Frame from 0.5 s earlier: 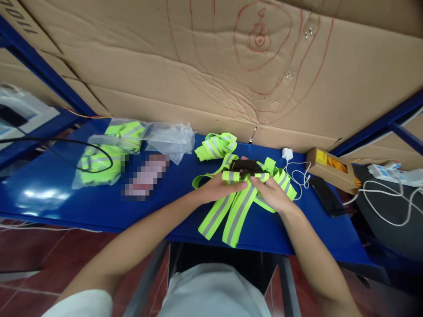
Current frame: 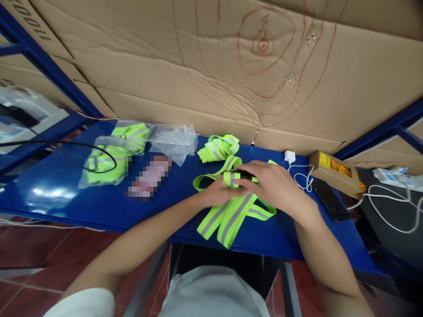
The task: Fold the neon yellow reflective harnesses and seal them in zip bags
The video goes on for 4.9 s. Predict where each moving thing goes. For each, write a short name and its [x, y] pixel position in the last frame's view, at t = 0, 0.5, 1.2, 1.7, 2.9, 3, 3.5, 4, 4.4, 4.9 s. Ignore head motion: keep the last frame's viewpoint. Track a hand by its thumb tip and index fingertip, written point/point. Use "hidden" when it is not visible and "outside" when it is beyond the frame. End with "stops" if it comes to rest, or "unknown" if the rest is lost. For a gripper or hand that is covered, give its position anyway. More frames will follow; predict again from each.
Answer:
neon yellow reflective harness: [233, 198] [240, 185] [236, 184] [240, 179] [234, 200] [234, 201] [243, 178] [235, 191] [240, 185] [249, 180]
left hand: [252, 193]/[251, 184] [252, 195]/[254, 183] [248, 190]/[253, 186] [250, 191]/[256, 192] [251, 195]/[260, 191] [250, 195]/[259, 187] [250, 199]/[253, 195] [250, 197]/[255, 192] [243, 186]/[259, 185] [251, 206]/[258, 200]
right hand: [236, 180]/[237, 175] [239, 160]/[244, 163] [230, 164]/[243, 173] [236, 157]/[237, 163] [233, 175]/[232, 167] [230, 178]/[233, 172] [242, 151]/[245, 164] [227, 181]/[232, 174] [234, 160]/[242, 160] [245, 148]/[242, 163]

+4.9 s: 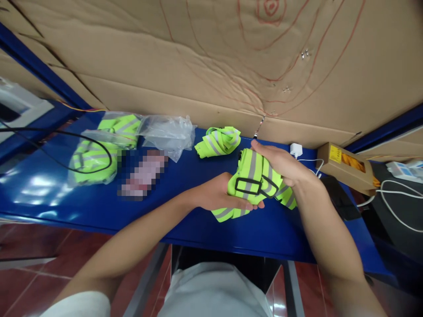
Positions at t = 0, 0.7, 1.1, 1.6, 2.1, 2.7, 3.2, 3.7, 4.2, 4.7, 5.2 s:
neon yellow reflective harness: [252, 180] [246, 183] [239, 173] [242, 176] [239, 179] [233, 182] [243, 182] [246, 171] [252, 168] [240, 169] [245, 166]
left hand: [254, 211]/[262, 203] [256, 198]/[259, 192] [251, 195]/[255, 185] [254, 189]/[254, 184] [248, 190]/[249, 192] [240, 195]/[238, 190] [245, 191]/[243, 188] [246, 186]/[242, 190] [241, 159]/[246, 149] [229, 157]/[235, 159] [232, 160]/[237, 157]
right hand: [247, 142]/[244, 159] [235, 151]/[241, 161] [235, 183]/[230, 151] [236, 178]/[235, 159] [238, 168]/[236, 153] [228, 178]/[234, 157] [236, 184]/[237, 162] [246, 164]/[248, 154] [249, 162]/[257, 148] [242, 165]/[246, 154] [239, 166]/[251, 155]

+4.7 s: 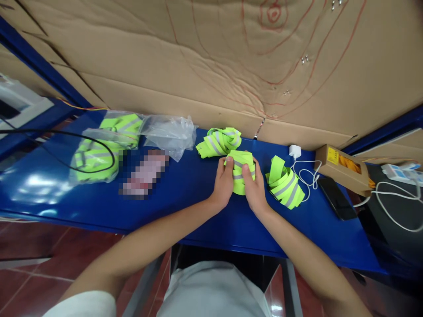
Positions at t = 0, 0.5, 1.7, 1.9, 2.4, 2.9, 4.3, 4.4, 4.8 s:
neon yellow reflective harness: [241, 169] [246, 166] [264, 175] [274, 175] [277, 174] [245, 203] [259, 186] [256, 190] [256, 195]
clear zip bag: [167, 131] [167, 131] [168, 118] [211, 149] [235, 175] [228, 182] [214, 176] [214, 177] [214, 181]
left hand: [230, 157]/[236, 159] [234, 160]/[238, 158] [156, 114]/[156, 105] [214, 168]/[219, 166] [236, 210]/[251, 211] [226, 194]/[233, 174] [244, 203]/[256, 166] [245, 205]/[257, 167] [246, 209]/[260, 171]
right hand: [243, 165]/[246, 154] [240, 166]/[251, 156] [260, 174]/[268, 160] [269, 172]/[278, 159] [273, 171]/[282, 159] [243, 205]/[239, 186] [252, 184]/[256, 172] [248, 189]/[252, 175] [246, 193]/[249, 181]

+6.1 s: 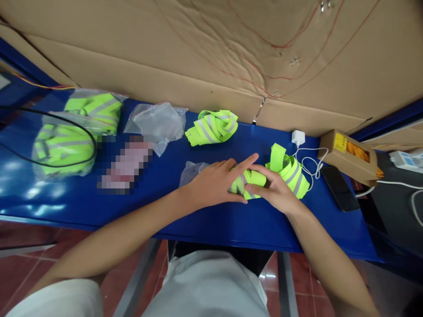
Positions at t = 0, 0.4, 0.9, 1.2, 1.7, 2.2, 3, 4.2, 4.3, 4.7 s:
neon yellow reflective harness: [247, 182] [244, 179] [242, 178] [238, 178] [212, 194] [202, 193] [215, 189] [217, 197] [217, 199] [219, 205]
clear zip bag: [208, 179] [208, 175] [209, 177] [210, 176] [219, 187] [212, 185] [218, 180] [221, 186] [221, 188] [223, 193]
left hand: [244, 199]/[254, 156] [240, 196]/[257, 161] [243, 189]/[256, 152] [244, 187]/[259, 155] [254, 205]/[261, 146] [230, 176]/[227, 173] [223, 143]/[229, 152] [233, 162]/[234, 153] [234, 164]/[235, 154] [238, 171]/[239, 161]
right hand: [246, 186]/[243, 167] [241, 175]/[246, 165] [242, 174]/[243, 165] [242, 179]/[239, 176] [265, 168]/[231, 181] [242, 194]/[244, 193] [253, 173]/[255, 182] [253, 174]/[256, 180] [253, 174]/[256, 181] [249, 177]/[253, 182]

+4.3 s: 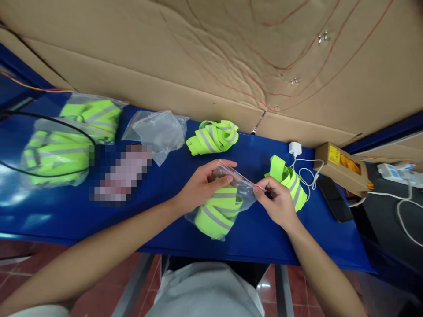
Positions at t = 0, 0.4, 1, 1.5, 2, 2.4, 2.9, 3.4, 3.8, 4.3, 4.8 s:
neon yellow reflective harness: [218, 211] [220, 217] [221, 225] [223, 230] [223, 238] [225, 232] [224, 230] [240, 201] [86, 92] [118, 115] [118, 115]
clear zip bag: [222, 200] [224, 205] [225, 215] [226, 221] [227, 228] [229, 227] [227, 224] [244, 198] [86, 81] [120, 111] [120, 111]
clear zip bag: [157, 133] [157, 133] [157, 133] [157, 133] [157, 133] [157, 133] [157, 133] [157, 133] [157, 133] [166, 133] [187, 119]
left hand: [236, 178]/[237, 167] [241, 184]/[240, 173] [244, 202]/[245, 178] [246, 210]/[250, 182] [247, 210]/[252, 185] [241, 189]/[238, 192] [244, 192]/[241, 191] [247, 222]/[246, 169] [97, 87]/[36, 40] [173, 129]/[164, 117] [177, 140]/[197, 124]
right hand: [253, 187]/[256, 193] [250, 190]/[253, 195] [248, 192]/[252, 197] [245, 194]/[249, 200] [243, 195]/[244, 200] [243, 196]/[245, 199] [244, 195]/[244, 197] [264, 177]/[256, 181] [263, 178]/[252, 182] [250, 183]/[242, 189] [245, 191]/[239, 195]

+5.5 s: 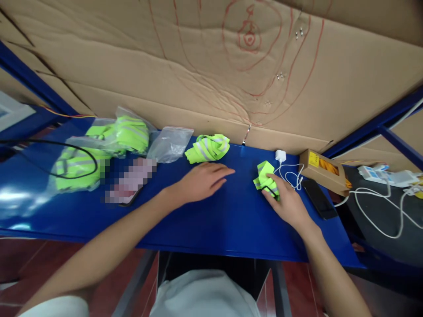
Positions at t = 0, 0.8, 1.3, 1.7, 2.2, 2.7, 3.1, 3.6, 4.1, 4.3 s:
neon yellow reflective harness: [268, 180] [229, 215] [228, 205] [226, 226] [235, 224] [226, 221] [229, 222] [221, 229] [219, 242] [220, 265]
left hand: [224, 179]/[233, 171] [232, 222]/[246, 192] [224, 169]/[223, 176] [230, 178]/[230, 195] [233, 206]/[240, 186] [227, 172]/[233, 191] [232, 203]/[238, 180] [224, 201]/[230, 191] [212, 194]/[215, 175] [152, 145]/[165, 147]
right hand: [264, 191]/[267, 175] [245, 181]/[228, 196] unknown

